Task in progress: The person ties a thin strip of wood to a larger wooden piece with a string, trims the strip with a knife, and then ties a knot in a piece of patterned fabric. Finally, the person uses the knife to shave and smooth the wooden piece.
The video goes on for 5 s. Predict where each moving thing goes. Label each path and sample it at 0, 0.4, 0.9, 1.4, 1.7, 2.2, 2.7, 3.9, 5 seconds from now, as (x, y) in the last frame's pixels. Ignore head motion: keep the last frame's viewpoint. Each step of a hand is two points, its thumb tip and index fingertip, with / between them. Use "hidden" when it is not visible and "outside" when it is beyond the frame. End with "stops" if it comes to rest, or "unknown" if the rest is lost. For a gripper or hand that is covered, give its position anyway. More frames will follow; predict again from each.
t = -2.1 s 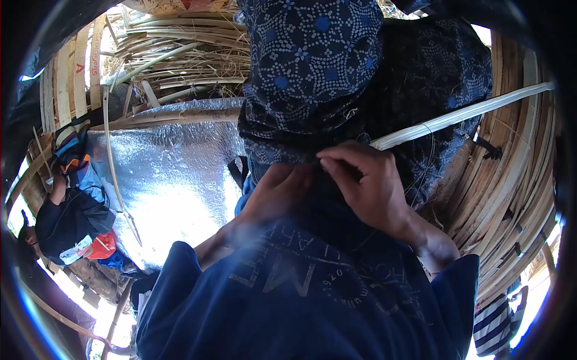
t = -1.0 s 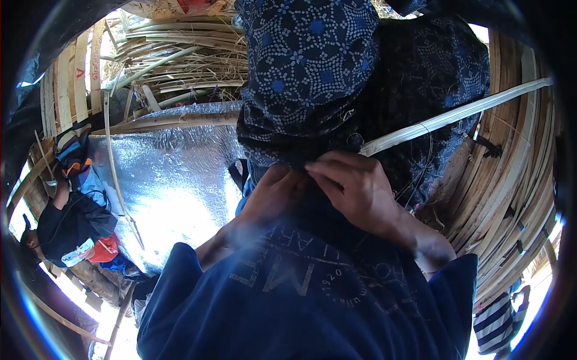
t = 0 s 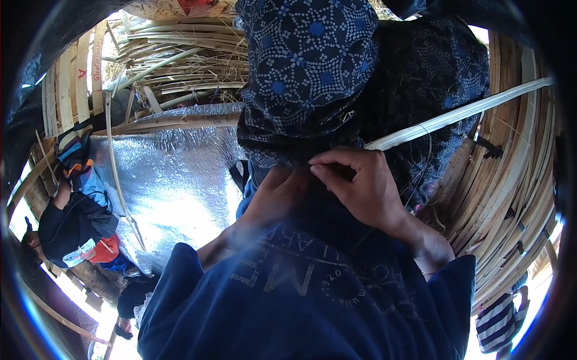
long flat bamboo strip: (437, 122) (435, 123) (435, 123) (448, 113) stops
small knife with pink handle: hidden hidden hidden hidden hidden hidden (455, 206) (432, 180) hidden
thin curled bamboo shaving string: (430, 139) (430, 139) (430, 139) (430, 139) (430, 139) (427, 99) (418, 56) (443, 57) (454, 55)
left hand: (301, 170)/(301, 186) (302, 170)/(309, 168) (301, 165)/(309, 169) (310, 175)/(304, 203) (326, 172)/(323, 199) (361, 163)/(347, 193) (422, 144)/(430, 126) (394, 115)/(396, 106) (388, 90)/(370, 108)
right hand: (321, 168)/(318, 166) (317, 172)/(315, 168) (316, 171)/(314, 168) (336, 140)/(330, 132) (340, 184)/(334, 155) (395, 193)/(405, 162) (477, 187)/(475, 176) (429, 188)/(434, 184) (451, 178)/(445, 179)

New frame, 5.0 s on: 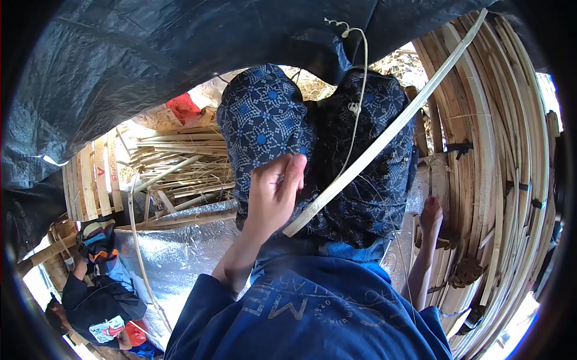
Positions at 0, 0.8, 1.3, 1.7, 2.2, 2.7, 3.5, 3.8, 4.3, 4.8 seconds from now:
long flat bamboo strip: (392, 131) (392, 131) (392, 131) (392, 131) (392, 131) (392, 131) (465, 90) (461, 104) (425, 148) (463, 32)
small knife with pink handle: hidden (332, 203) (338, 198) (339, 196) (364, 183) (432, 123) (468, 158) (503, 155) (485, 90) (546, 167)
thin curled bamboo shaving string: (360, 103) (291, 108) (272, 113) (240, 165) (246, 177) (232, 177) hidden hidden hidden hidden
left hand: (300, 161)/(301, 176) (317, 151)/(327, 151) (298, 149)/(310, 148) (254, 186)/(268, 183) (235, 174)/(246, 163) (327, 191)/(317, 161) (307, 195)/(308, 183) (232, 205)/(231, 189) (161, 209)/(164, 204) unknown
right hand: (430, 195)/(428, 199) (351, 213)/(346, 200) (349, 209)/(349, 198) (349, 208)/(348, 195) (372, 196)/(375, 181) (423, 139)/(419, 133) (454, 171)/(451, 163) (491, 159)/(490, 148) (485, 104)/(481, 94) (534, 167)/(521, 177)

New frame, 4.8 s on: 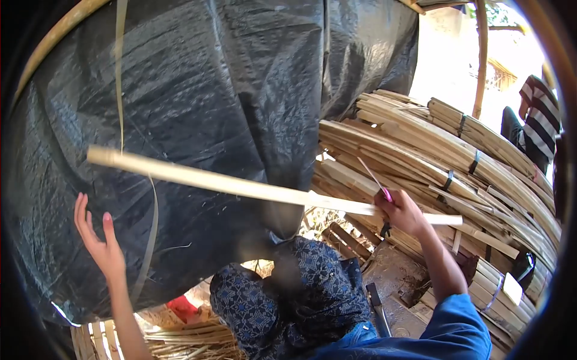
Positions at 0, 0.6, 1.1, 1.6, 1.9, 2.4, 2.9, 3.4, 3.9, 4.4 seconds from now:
long flat bamboo strip: (288, 195) (414, 163) (391, 184) (353, 236) (329, 263) (323, 275) stops
small knife with pink handle: (380, 186) (445, 182) (409, 169) (350, 259) (313, 299) (341, 316) (355, 259) (346, 261) (352, 247) (352, 247)
left hand: (109, 213)/(91, 194) (297, 257)/(265, 208) (327, 292)/(326, 282) unknown
right hand: (377, 197)/(384, 209) (427, 182)/(417, 195) (396, 171)/(390, 175) unknown

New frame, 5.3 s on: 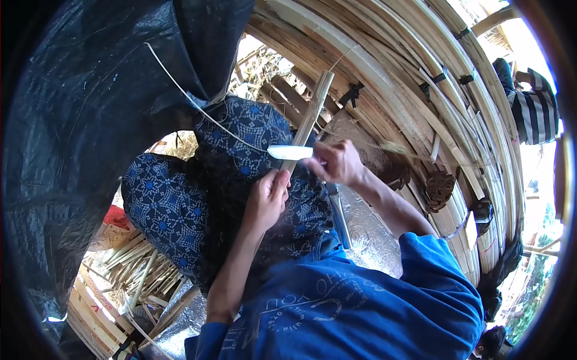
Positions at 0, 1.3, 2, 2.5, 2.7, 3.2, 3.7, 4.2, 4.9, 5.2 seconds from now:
small knife with pink handle: (300, 153) (333, 108) (302, 152) (307, 128) (296, 153) (312, 123) (307, 117) (314, 123) (325, 132) (324, 139)
left hand: (287, 171)/(289, 187) (284, 170)/(286, 186) (279, 173)/(282, 189) (274, 175)/(280, 190) (273, 173)/(280, 189) (274, 179)/(279, 194) (275, 181)/(280, 195) (273, 181)/(279, 196) (286, 184)/(288, 199) (283, 182)/(286, 198)
right hand: (311, 145)/(325, 146) (345, 105)/(349, 117) (320, 131)/(325, 141) (307, 141)/(321, 146) (305, 140)/(316, 142) (311, 134)/(325, 140) (309, 130)/(322, 135) (310, 135)/(325, 141) (327, 147)/(331, 133) (329, 148)/(331, 140)

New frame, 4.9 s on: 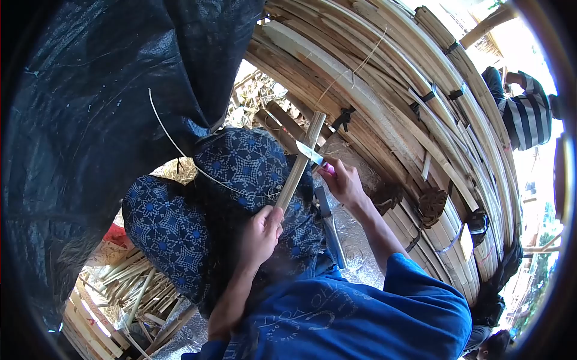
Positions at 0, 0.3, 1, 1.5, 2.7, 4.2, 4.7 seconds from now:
long flat bamboo strip: (280, 207) (276, 207) (272, 207) (273, 203) (272, 201) (266, 200) (265, 202)
small knife with pink handle: (317, 158) (316, 165) (307, 107) (315, 104) (293, 149) (293, 142) (295, 143)
left hand: (280, 208)/(283, 223) (277, 207)/(281, 221) (274, 204)/(279, 219) (273, 202)/(279, 218) (272, 200)/(277, 218) (266, 198)/(273, 213) (265, 200)/(273, 214)
right hand: (319, 172)/(323, 159) (322, 173)/(323, 165) (316, 114)/(317, 120) (322, 113)/(315, 122) (304, 150)/(304, 158) (294, 152)/(301, 163) (296, 153)/(304, 164)

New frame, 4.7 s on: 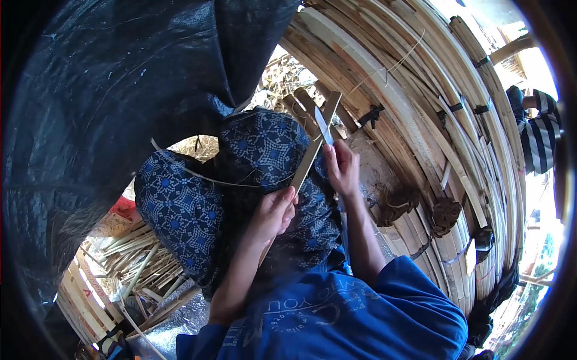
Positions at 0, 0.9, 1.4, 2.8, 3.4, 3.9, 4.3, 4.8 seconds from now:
long flat bamboo strip: (292, 191) (294, 191) (294, 190) (287, 188) (297, 235) stops
left hand: (290, 188)/(296, 204) (294, 187)/(297, 204) (292, 187)/(298, 203) (296, 188)/(299, 204) (200, 251)/(201, 246) (131, 262)/(140, 258) (156, 233)/(164, 233) (182, 222)/(193, 217)
right hand: (326, 143)/(332, 156) (329, 142)/(335, 146) (327, 140)/(333, 140) (336, 138)/(326, 152) (324, 138)/(321, 132) (348, 173)/(353, 172) (354, 167)/(359, 165) (386, 142)/(390, 138)

